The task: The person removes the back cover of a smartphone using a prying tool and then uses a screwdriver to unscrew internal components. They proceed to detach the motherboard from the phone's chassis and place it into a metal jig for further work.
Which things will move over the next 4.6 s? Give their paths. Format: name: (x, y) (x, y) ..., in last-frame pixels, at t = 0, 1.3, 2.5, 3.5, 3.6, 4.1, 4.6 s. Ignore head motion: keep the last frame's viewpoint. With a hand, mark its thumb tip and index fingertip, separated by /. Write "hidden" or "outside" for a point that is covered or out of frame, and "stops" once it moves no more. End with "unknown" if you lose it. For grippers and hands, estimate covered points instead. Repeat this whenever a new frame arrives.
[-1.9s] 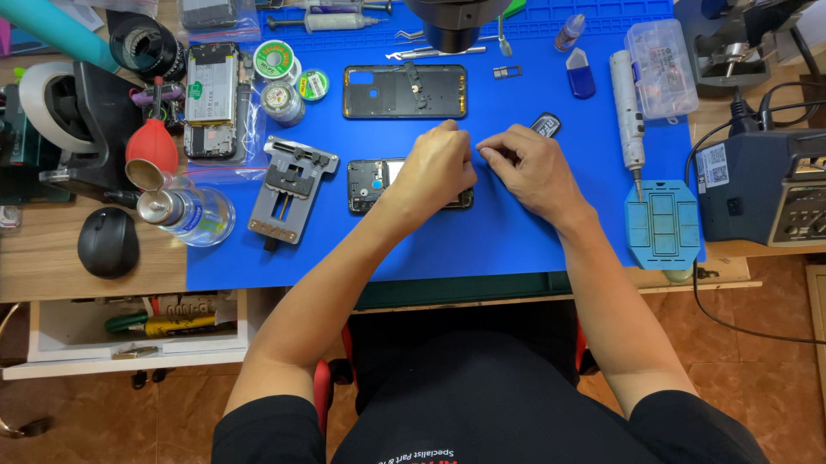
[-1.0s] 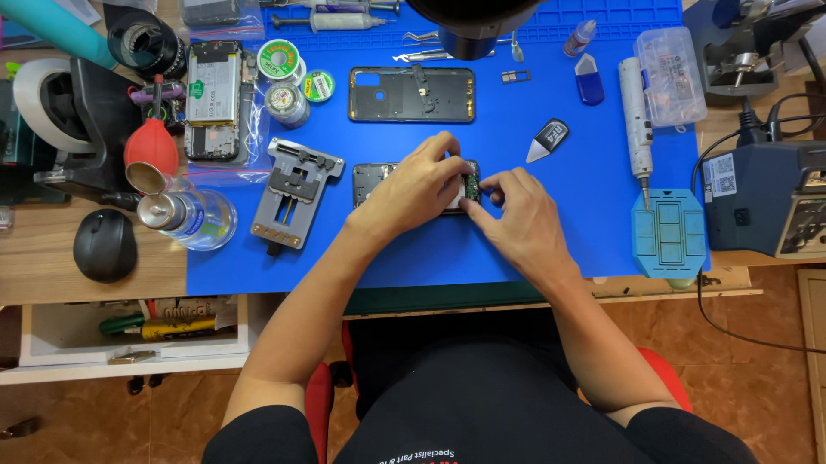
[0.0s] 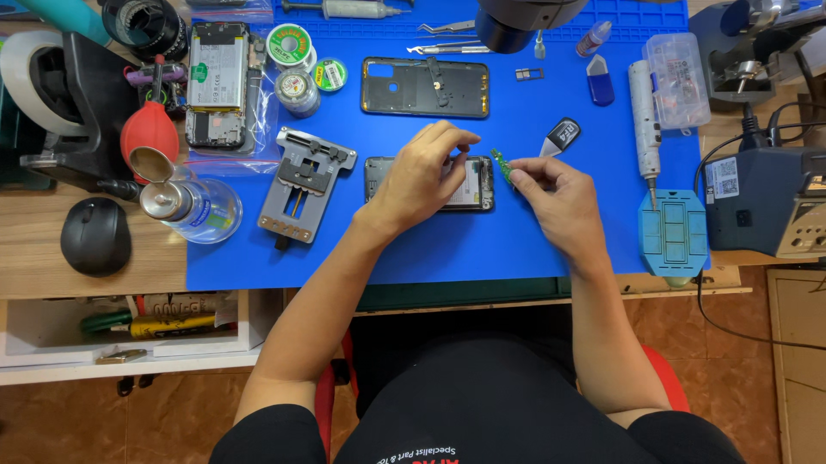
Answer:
opened smartphone with silver battery: (430, 183) (430, 183) (430, 183) (432, 184) (433, 183) (436, 183) (459, 123)
small green circuit board: (503, 169) (467, 113) (461, 108) (382, 58) (383, 60) (386, 61) (371, 55)
left hand: (464, 154)/(478, 140) (446, 107)/(446, 99) (444, 110)/(443, 91) (362, 74)/(356, 57) (366, 75)/(360, 58) (369, 76)/(364, 58) (355, 72)/(347, 51)
right hand: (512, 170)/(510, 165) (487, 105)/(480, 105) (480, 116)/(482, 96) (457, 220)/(453, 159) (458, 220)/(452, 158) (455, 223)/(449, 156) (481, 168)/(479, 96)

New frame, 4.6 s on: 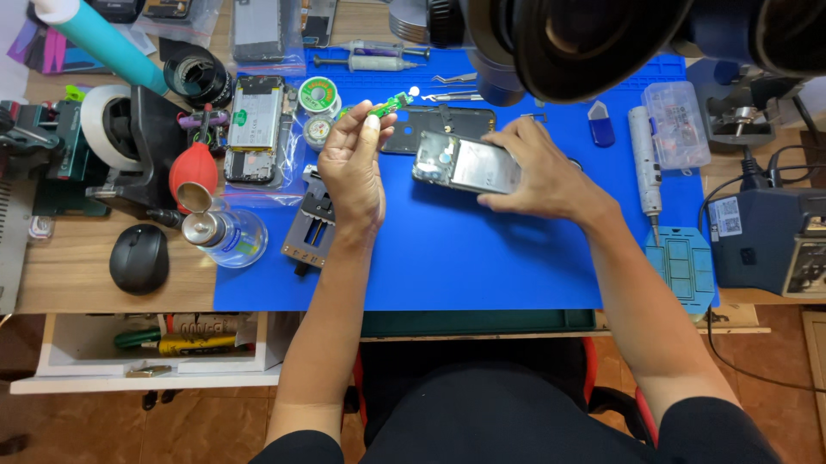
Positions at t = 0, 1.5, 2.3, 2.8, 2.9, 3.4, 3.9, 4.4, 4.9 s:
opened smartphone with silver battery: (467, 165) (439, 130) stops
small green circuit board: (388, 107) (493, 164) (518, 153) (547, 204) (541, 202) (523, 207) (509, 219) (512, 220) (504, 219)
gray metal jig: (314, 222) (330, 214) (487, 218) (494, 214) (488, 209) (449, 234) (446, 235) (424, 231) (436, 234)
left hand: (374, 121)/(368, 104) (347, 227)/(316, 194) (472, 229)/(453, 166) (488, 242)/(493, 176) (491, 242)/(474, 183) (450, 206)/(440, 165) (441, 244)/(441, 184) (396, 199)/(401, 185) (431, 277)/(456, 220)
right hand: (487, 206)/(486, 141) (506, 163)/(502, 149) (521, 160)/(522, 154) (553, 207)/(545, 208) (545, 204)/(535, 203) (530, 211)/(524, 208) (516, 215)/(526, 197) (437, 281)/(435, 209) (507, 222)/(511, 216)

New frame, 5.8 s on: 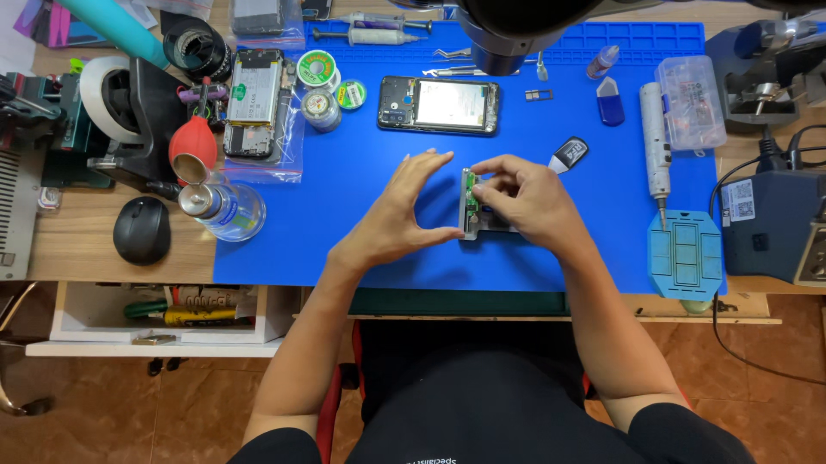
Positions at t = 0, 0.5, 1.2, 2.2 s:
small green circuit board: (472, 196) (467, 203) (448, 204) (447, 205)
gray metal jig: (498, 206) (501, 207) (476, 199) (473, 198)
left hand: (465, 240)/(454, 155) (473, 229)/(477, 178) (394, 184)/(405, 174) (436, 202)/(434, 193)
right hand: (475, 193)/(470, 174) (506, 235)/(505, 180) (507, 213)/(512, 174) (465, 234)/(464, 191)

